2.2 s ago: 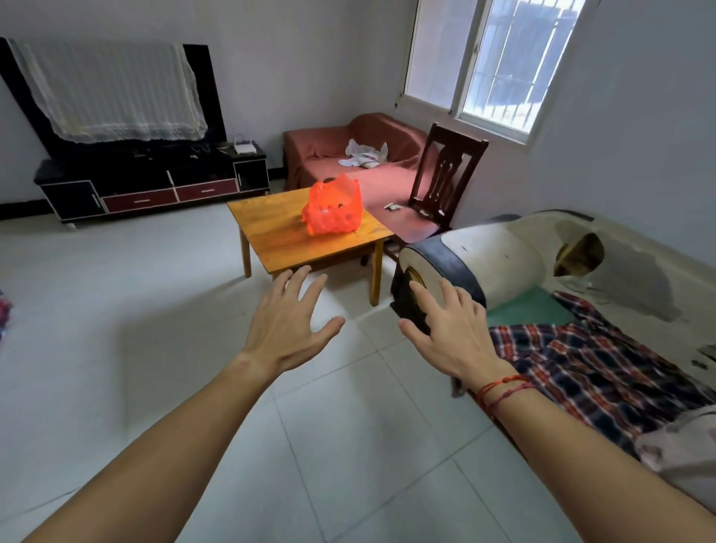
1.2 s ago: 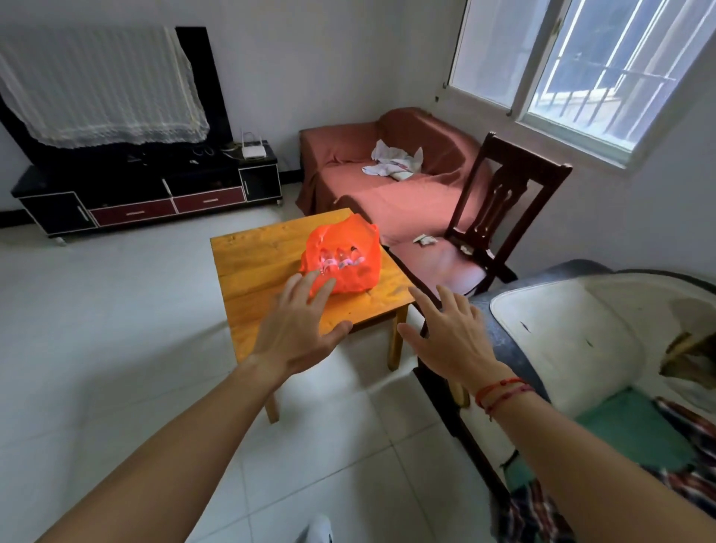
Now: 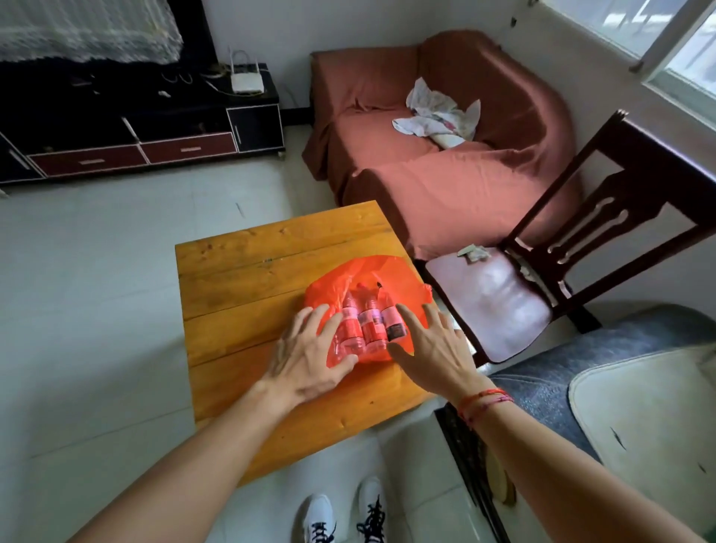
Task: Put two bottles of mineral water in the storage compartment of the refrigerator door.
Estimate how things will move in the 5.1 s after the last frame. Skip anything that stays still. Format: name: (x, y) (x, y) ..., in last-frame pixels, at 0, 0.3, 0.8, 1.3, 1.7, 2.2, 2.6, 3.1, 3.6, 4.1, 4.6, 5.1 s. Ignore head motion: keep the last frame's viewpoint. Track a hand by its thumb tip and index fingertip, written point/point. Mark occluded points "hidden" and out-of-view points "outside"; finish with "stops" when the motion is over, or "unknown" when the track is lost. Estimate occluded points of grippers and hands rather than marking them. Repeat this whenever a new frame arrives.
red-capped water bottle: (351, 326) (351, 326) (351, 326) (348, 317) (349, 326) (348, 329) (351, 333) (352, 341) (360, 259) (403, 98) outside outside
red-capped water bottle: (371, 321) (371, 321) (371, 321) (368, 315) (370, 326) (371, 329) (375, 331) (384, 337) (403, 265) (467, 127) outside outside
left hand: (354, 354)/(340, 309) (381, 348)/(373, 305) (363, 322)/(352, 303) (363, 315)/(350, 311) (364, 320)/(343, 313) (367, 323)/(347, 318) (367, 323)/(350, 319) (369, 331)/(348, 329) (382, 281)/(365, 250) (439, 125)/(420, 75) outside outside
right hand: (389, 339)/(401, 299) (390, 324)/(398, 289) (370, 316)/(378, 299) (363, 316)/(374, 303) (367, 321)/(376, 303) (366, 326)/(377, 311) (363, 332)/(373, 320) (372, 338)/(381, 328) (399, 291)/(400, 259) (450, 156)/(464, 103) outside outside

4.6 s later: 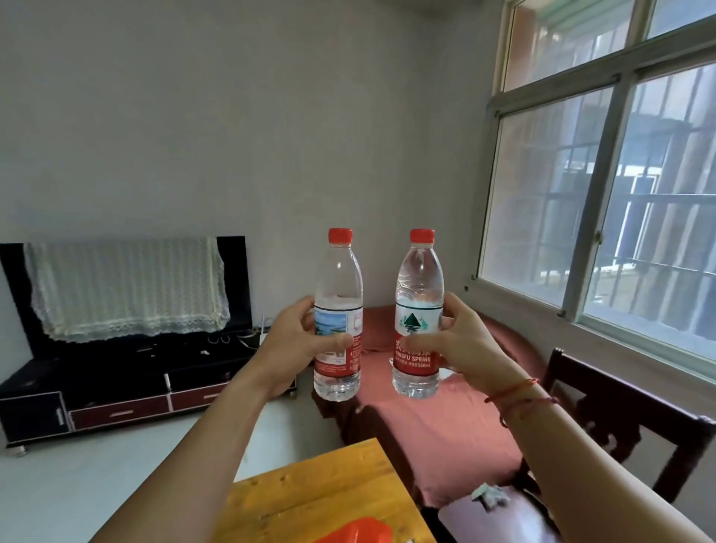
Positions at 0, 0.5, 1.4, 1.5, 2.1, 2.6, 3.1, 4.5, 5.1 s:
red-capped water bottle: (338, 320) (331, 322) (25, 417) outside hidden hidden hidden hidden hidden
red-capped water bottle: (418, 319) (410, 319) (183, 371) (119, 391) outside hidden hidden hidden hidden
left hand: (349, 346)/(342, 307) (342, 350)/(332, 300) (55, 463)/(23, 389) outside unknown
right hand: (404, 350)/(413, 308) (396, 352)/(405, 307) (163, 424)/(176, 356) (93, 455)/(111, 380) unknown

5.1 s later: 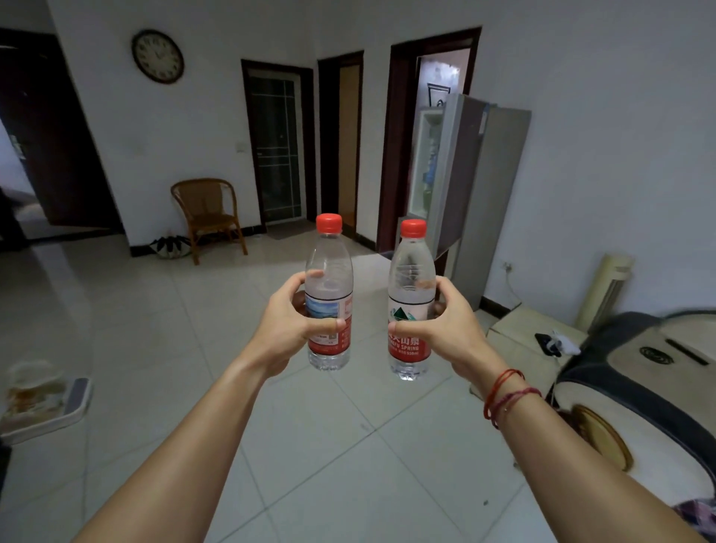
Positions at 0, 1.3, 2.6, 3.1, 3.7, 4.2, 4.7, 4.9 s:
red-capped water bottle: (329, 297) (329, 195) (351, 171) (367, 168) (408, 174) (431, 182) (434, 186) (435, 187)
red-capped water bottle: (411, 303) (360, 201) (371, 176) (385, 174) (418, 180) (432, 189) stops
left hand: (343, 329)/(326, 277) (334, 205)/(328, 188) (354, 173)/(352, 168) (368, 174)/(369, 165) (405, 180)/(411, 172) (425, 188)/(435, 180) (426, 192)/(439, 185) (428, 192)/(438, 185)
right hand: (389, 331)/(411, 288) (350, 206)/(360, 192) (363, 180)/(370, 171) (377, 176)/(385, 169) (410, 181)/(419, 176) (425, 188)/(436, 184) (423, 193)/(432, 190) (425, 194)/(433, 191)

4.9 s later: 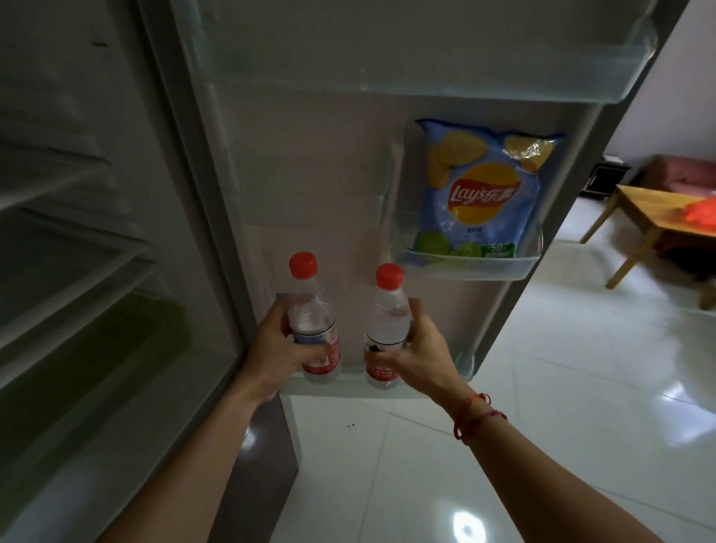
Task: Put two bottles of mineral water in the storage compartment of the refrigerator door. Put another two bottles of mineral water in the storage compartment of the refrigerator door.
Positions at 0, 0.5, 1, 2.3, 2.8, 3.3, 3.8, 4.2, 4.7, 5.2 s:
red-capped water bottle: (314, 321) (332, 328) (385, 337) (393, 346) (400, 342) stops
red-capped water bottle: (386, 329) (390, 330) (438, 338) (439, 345) stops
left hand: (328, 355)/(316, 304) (352, 350)/(335, 309) (405, 359)/(391, 319) (415, 366)/(403, 324) (417, 353)/(404, 325) (423, 370)/(391, 322) (453, 385)/(420, 329) (537, 400)/(506, 338) outside/(693, 413) outside
right hand: (364, 357)/(387, 310) (372, 348)/(391, 310) (425, 354)/(443, 324) (429, 363)/(446, 338) (437, 355)/(461, 326) (472, 378)/(490, 332) (512, 388)/(527, 338) (607, 413)/(629, 365) outside outside

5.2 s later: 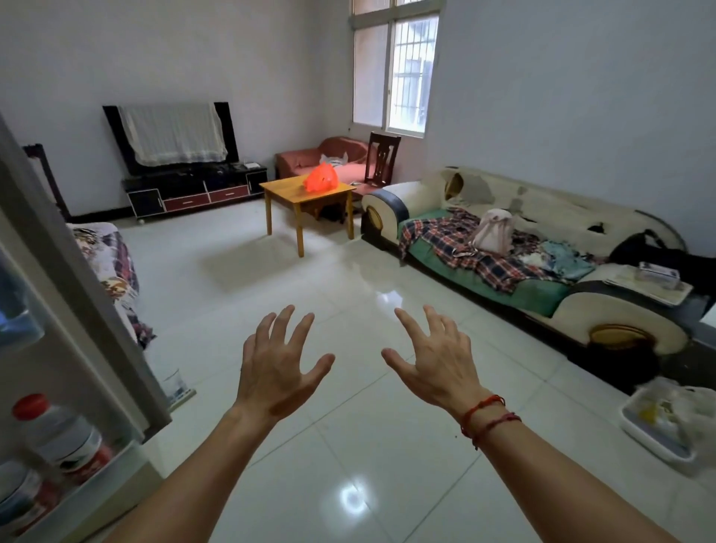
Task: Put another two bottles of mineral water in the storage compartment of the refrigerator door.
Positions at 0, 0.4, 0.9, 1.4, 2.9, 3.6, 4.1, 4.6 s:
left hand: (330, 354)/(308, 318) (347, 311)/(325, 282) (329, 251)/(315, 236) (328, 214)/(318, 206) (327, 161)/(322, 157) (330, 149)/(325, 149) (324, 151)/(320, 150) (319, 152)/(316, 153)
right hand: (387, 347)/(400, 306) (396, 301)/(406, 269) (364, 247)/(372, 229) (355, 211)/(362, 199) (339, 161)/(343, 156) (339, 150)/(342, 148) (332, 152)/(334, 149) (326, 152)/(329, 149)

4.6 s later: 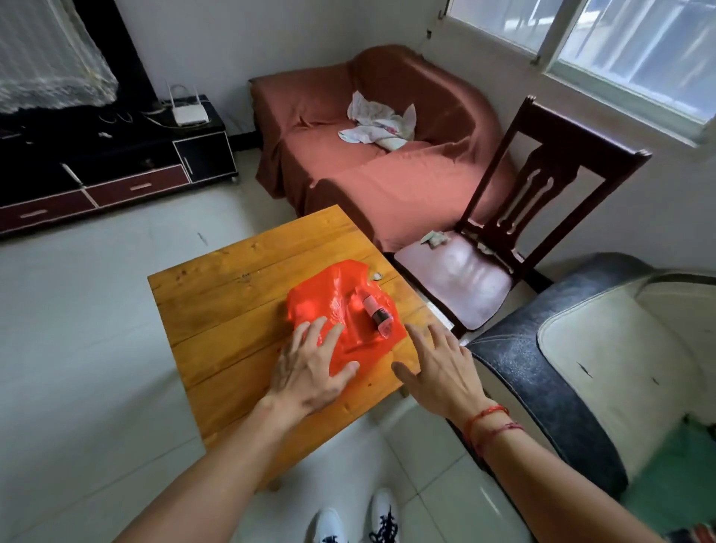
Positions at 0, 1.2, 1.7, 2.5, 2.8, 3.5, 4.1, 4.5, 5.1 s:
white-capped Wahaha water bottle: hidden hidden hidden (322, 324) (326, 328) (317, 297) (273, 126) (253, 104) (170, 97)
green-capped water bottle: (376, 311) (376, 311) (373, 311) (370, 310) (365, 322) (365, 302) (378, 151) (372, 119) (325, 117)
left hand: (355, 360)/(339, 323) (355, 330)/(350, 321) (328, 323)/(322, 333) (334, 323)/(323, 327) (342, 321)/(325, 323) (338, 305)/(322, 303) (308, 166)/(285, 125) (287, 159)/(261, 87) (211, 163)/(169, 77)

